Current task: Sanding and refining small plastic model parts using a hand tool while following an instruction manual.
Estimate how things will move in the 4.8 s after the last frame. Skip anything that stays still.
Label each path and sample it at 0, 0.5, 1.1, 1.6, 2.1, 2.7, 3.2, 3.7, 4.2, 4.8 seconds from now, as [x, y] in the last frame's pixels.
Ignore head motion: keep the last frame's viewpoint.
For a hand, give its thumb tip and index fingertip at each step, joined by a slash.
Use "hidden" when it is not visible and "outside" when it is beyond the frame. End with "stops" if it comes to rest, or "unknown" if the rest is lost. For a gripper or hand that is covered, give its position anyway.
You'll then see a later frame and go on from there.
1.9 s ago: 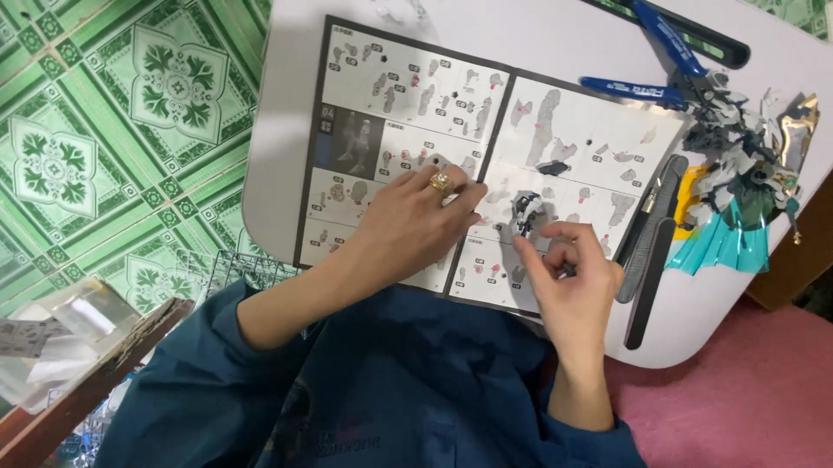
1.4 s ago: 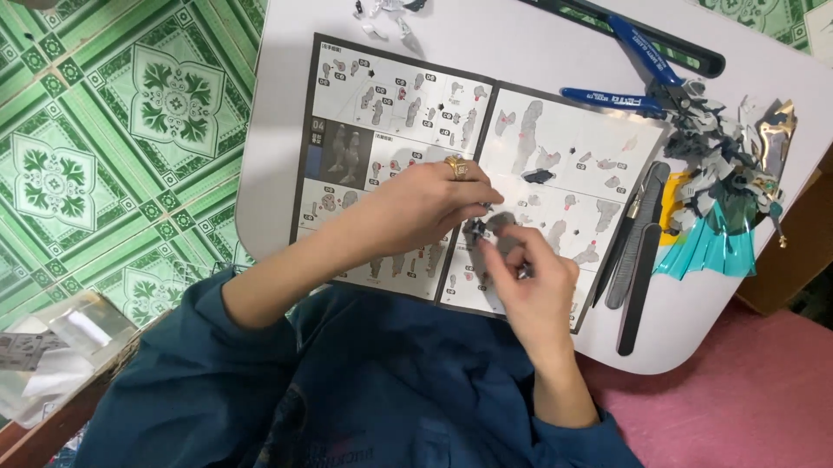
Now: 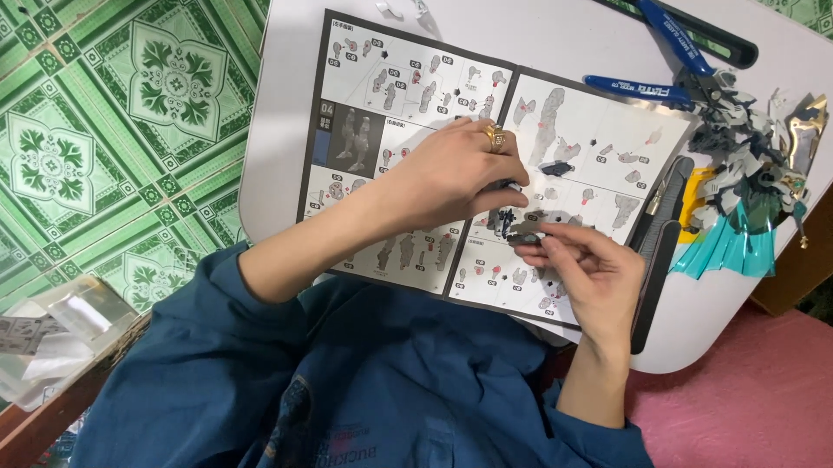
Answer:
small dark and silver model part: [526, 239] [529, 239] [528, 241] [506, 239] [510, 234] [515, 271] [501, 269] [513, 229] [512, 238] [507, 238]
left hand: [527, 200]/[515, 185] [531, 190]/[518, 184] [501, 244]/[505, 242] [488, 245]/[495, 232] [489, 247]/[506, 222] [493, 286]/[496, 282] [484, 283]/[484, 274] [374, 98]/[375, 79] [360, 25]/outside [379, 10]/outside
right hand: [547, 245]/[546, 231] [548, 247]/[548, 232] [527, 248]/[544, 231] [513, 248]/[521, 231] [507, 252]/[521, 226] [503, 276]/[532, 248] [503, 278]/[517, 259] [531, 240]/[534, 220] [529, 244]/[530, 225] [526, 242]/[527, 224]

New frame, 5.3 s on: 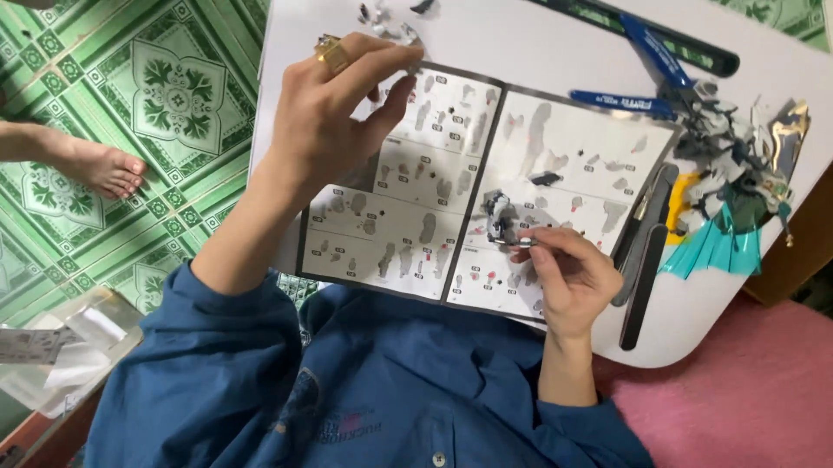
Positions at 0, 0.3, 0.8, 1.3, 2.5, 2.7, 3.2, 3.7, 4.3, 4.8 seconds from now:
small dark and silver model part: [518, 242] [513, 237] [522, 239] [525, 235] [524, 234] [529, 232] [534, 234] [527, 237] stops
tiny white plastic piece: [411, 70] [444, 163] [465, 216] hidden hidden [475, 227] [510, 239] [511, 231] stops
left hand: [406, 78]/[418, 52] [437, 173]/[447, 160] [456, 225]/[471, 209] [464, 221]/[473, 210] [460, 217]/[468, 213] [468, 227]/[471, 216] [501, 252]/[505, 232] [504, 243]/[512, 224] stops
right hand: [535, 251]/[540, 236] [527, 243]/[532, 228] [534, 228]/[527, 225] [537, 222]/[528, 218] [539, 225]/[535, 213] [539, 232]/[543, 216] [553, 239]/[562, 222] [543, 240]/[552, 225] stops

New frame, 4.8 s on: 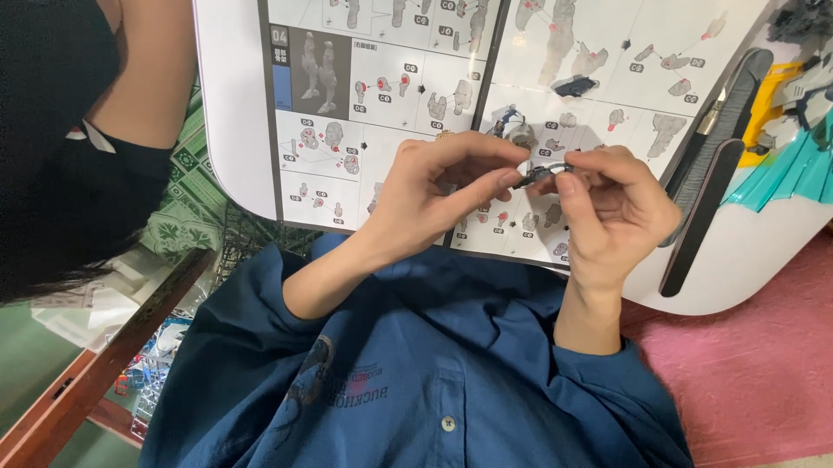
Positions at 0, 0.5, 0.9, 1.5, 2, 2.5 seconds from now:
small dark and silver model part: [541, 173] [559, 170] [567, 178] [538, 183] [544, 183] [529, 194]
white and navy model leg assembly: [509, 127] [509, 127] [509, 127] [504, 144] [527, 133] [499, 126]
tiny white plastic piece: [523, 166] [505, 159] [485, 157] hidden hidden hidden
left hand: [510, 185]/[523, 160] [497, 176]/[506, 149] [475, 172]/[485, 151] [455, 171]/[481, 150] [472, 184]/[472, 163] [464, 183]/[486, 173]
right hand: [561, 175]/[575, 157] [581, 176]/[599, 161] [580, 176]/[603, 158] [525, 174]/[534, 153] [543, 180]/[548, 169] [545, 194]/[541, 177]

